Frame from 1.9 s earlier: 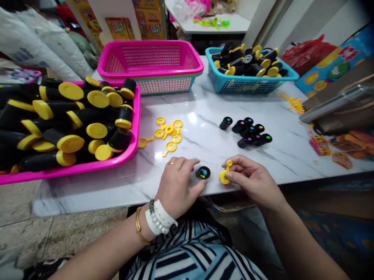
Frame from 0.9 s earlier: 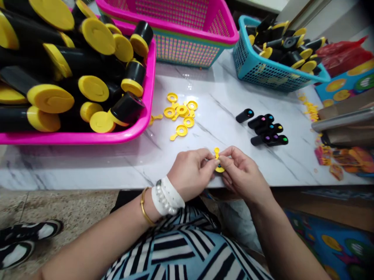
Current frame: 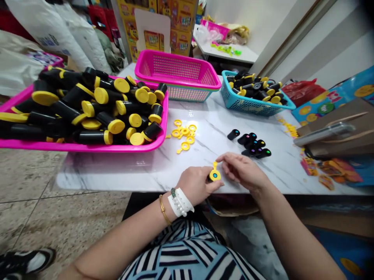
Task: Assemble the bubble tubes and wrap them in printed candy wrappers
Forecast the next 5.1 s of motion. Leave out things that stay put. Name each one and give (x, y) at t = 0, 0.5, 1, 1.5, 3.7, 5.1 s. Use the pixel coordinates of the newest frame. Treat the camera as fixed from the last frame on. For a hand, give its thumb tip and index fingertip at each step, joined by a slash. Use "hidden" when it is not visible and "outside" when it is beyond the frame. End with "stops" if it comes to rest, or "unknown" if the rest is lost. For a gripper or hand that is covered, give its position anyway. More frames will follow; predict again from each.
black tube: (210, 177) (213, 182) (212, 181) (213, 180) (146, 74) hidden
yellow flip cap: (215, 175) (215, 180) (216, 178) (216, 179) (153, 71) hidden
left hand: (222, 183)/(214, 182) (218, 192)/(216, 184) (219, 185)/(215, 182) (216, 186)/(215, 183) (208, 186)/(204, 163) (235, 138)/(235, 130)
right hand: (219, 159)/(216, 165) (215, 163)/(216, 168) (215, 180)/(212, 175) (215, 181)/(214, 177) (145, 73)/(150, 69) (221, 183)/(224, 162)

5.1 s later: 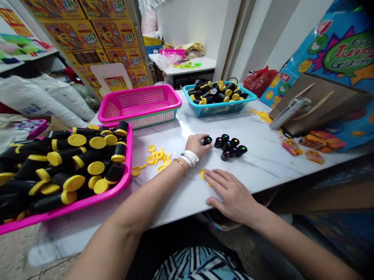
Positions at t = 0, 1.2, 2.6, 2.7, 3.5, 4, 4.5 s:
black tube: (206, 141) (190, 187) (193, 189) (194, 188) (193, 190) (201, 200) (190, 191)
yellow flip cap: (204, 175) (196, 186) (198, 187) (198, 186) (198, 187) (206, 197) (195, 189)
left hand: (211, 146)/(208, 137) (198, 192)/(198, 188) (195, 194)/(198, 195) (195, 194)/(197, 195) (200, 198)/(200, 189) (209, 203)/(205, 201) (199, 198)/(198, 197)
right hand: (207, 198)/(204, 175) (189, 181)/(199, 182) (191, 187)/(200, 185) (191, 186)/(200, 184) (199, 181)/(200, 187) (198, 194)/(202, 197) (187, 193)/(193, 190)

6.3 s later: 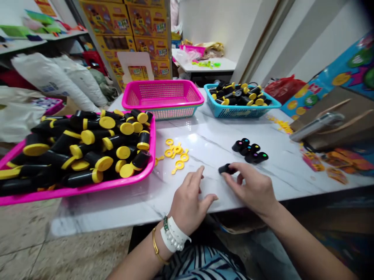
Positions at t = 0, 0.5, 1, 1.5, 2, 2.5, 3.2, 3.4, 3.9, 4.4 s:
black tube: (227, 169) (167, 197) (194, 195) (193, 197) (192, 196) (191, 194) (197, 198) (197, 195) (197, 203) (123, 108)
yellow flip cap: (179, 165) (177, 168) (202, 214) (199, 194) (198, 193) (198, 192) (200, 194) (201, 192) (202, 197) (135, 107)
left hand: (210, 195)/(205, 170) (168, 204)/(170, 191) (195, 200)/(198, 189) (197, 199)/(199, 195) (199, 194)/(200, 195) (199, 194)/(198, 199) (201, 200)/(200, 191) (203, 201)/(201, 194) (201, 205)/(199, 198) (205, 206)/(194, 185)
right hand: (228, 176)/(228, 169) (181, 194)/(177, 173) (204, 213)/(198, 210) (195, 189)/(200, 189) (195, 187)/(201, 191) (195, 189)/(203, 192) (197, 194)/(203, 194) (201, 183)/(205, 189) (193, 205)/(195, 201) (125, 118)/(130, 111)

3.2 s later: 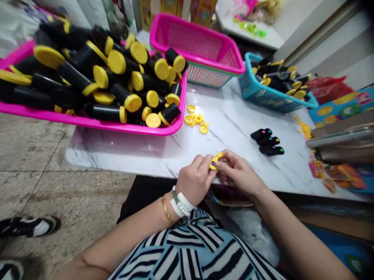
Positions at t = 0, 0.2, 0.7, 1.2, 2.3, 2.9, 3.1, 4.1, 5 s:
black tube: (212, 166) (211, 164) (211, 170) (167, 26) hidden hidden hidden (156, 52) (156, 52)
yellow flip cap: (214, 163) (215, 162) (215, 167) (180, 33) hidden hidden hidden (163, 49) (163, 49)
black tube: (276, 151) (276, 151) (276, 151) (276, 151) (280, 148) (202, 159) (201, 159) (202, 163) (203, 162)
yellow flip cap: (203, 129) (203, 129) (203, 129) (203, 129) (203, 129) (203, 129) (203, 128) (208, 163) (208, 162)
left hand: (215, 169)/(214, 161) (216, 170)/(215, 163) (210, 173)/(209, 168) (213, 175)/(205, 155) (218, 167)/(216, 158) (206, 165)/(212, 153) (205, 165)/(207, 154) (209, 169)/(206, 165) (211, 169)/(209, 162)
right hand: (216, 162)/(219, 164) (224, 152)/(222, 160) (209, 170)/(211, 168) (169, 44)/(176, 37) (280, 152)/(286, 155) (218, 151)/(214, 149) (214, 136)/(210, 129) (208, 158)/(209, 159) (209, 158)/(208, 158)

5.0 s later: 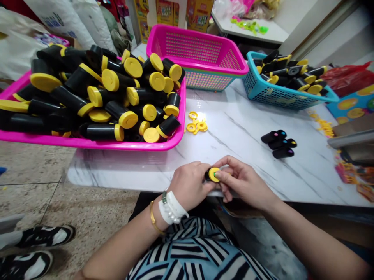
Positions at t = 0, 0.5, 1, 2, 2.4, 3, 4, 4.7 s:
black tube: (209, 175) (210, 177) (207, 177) (139, 67) (137, 76) stops
yellow flip cap: (214, 174) (213, 176) (212, 175) (143, 80) (143, 85) stops
black tube: (283, 152) (283, 152) (283, 152) hidden hidden (228, 166) (205, 171) (204, 174)
yellow flip cap: hidden hidden hidden hidden hidden hidden (231, 158) (207, 173)
yellow flip cap: hidden hidden hidden hidden hidden hidden (225, 151) (223, 142)
left hand: (218, 183)/(215, 175) (217, 178)/(218, 172) (216, 186)/(215, 178) (210, 184)/(204, 162) (210, 179)/(207, 161) (213, 180)/(212, 157) (205, 178)/(205, 169) (207, 178)/(207, 172)
right hand: (214, 173)/(214, 172) (215, 171)/(220, 172) (221, 175)/(217, 170) (131, 85)/(143, 65) (272, 140)/(277, 143) (234, 173)/(241, 167) (225, 161)/(231, 163) (206, 174)/(212, 168)

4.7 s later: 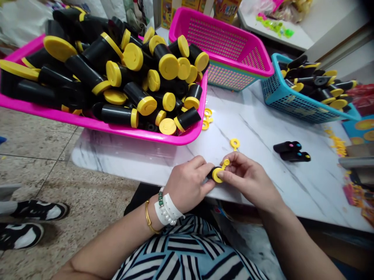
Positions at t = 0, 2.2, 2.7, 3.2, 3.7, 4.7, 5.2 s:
black tube: (213, 174) (219, 177) (225, 181) (220, 178) (218, 180) (220, 173) (214, 179)
yellow flip cap: (219, 173) (248, 171) (248, 171) (248, 171) (248, 171) (248, 171) (218, 175)

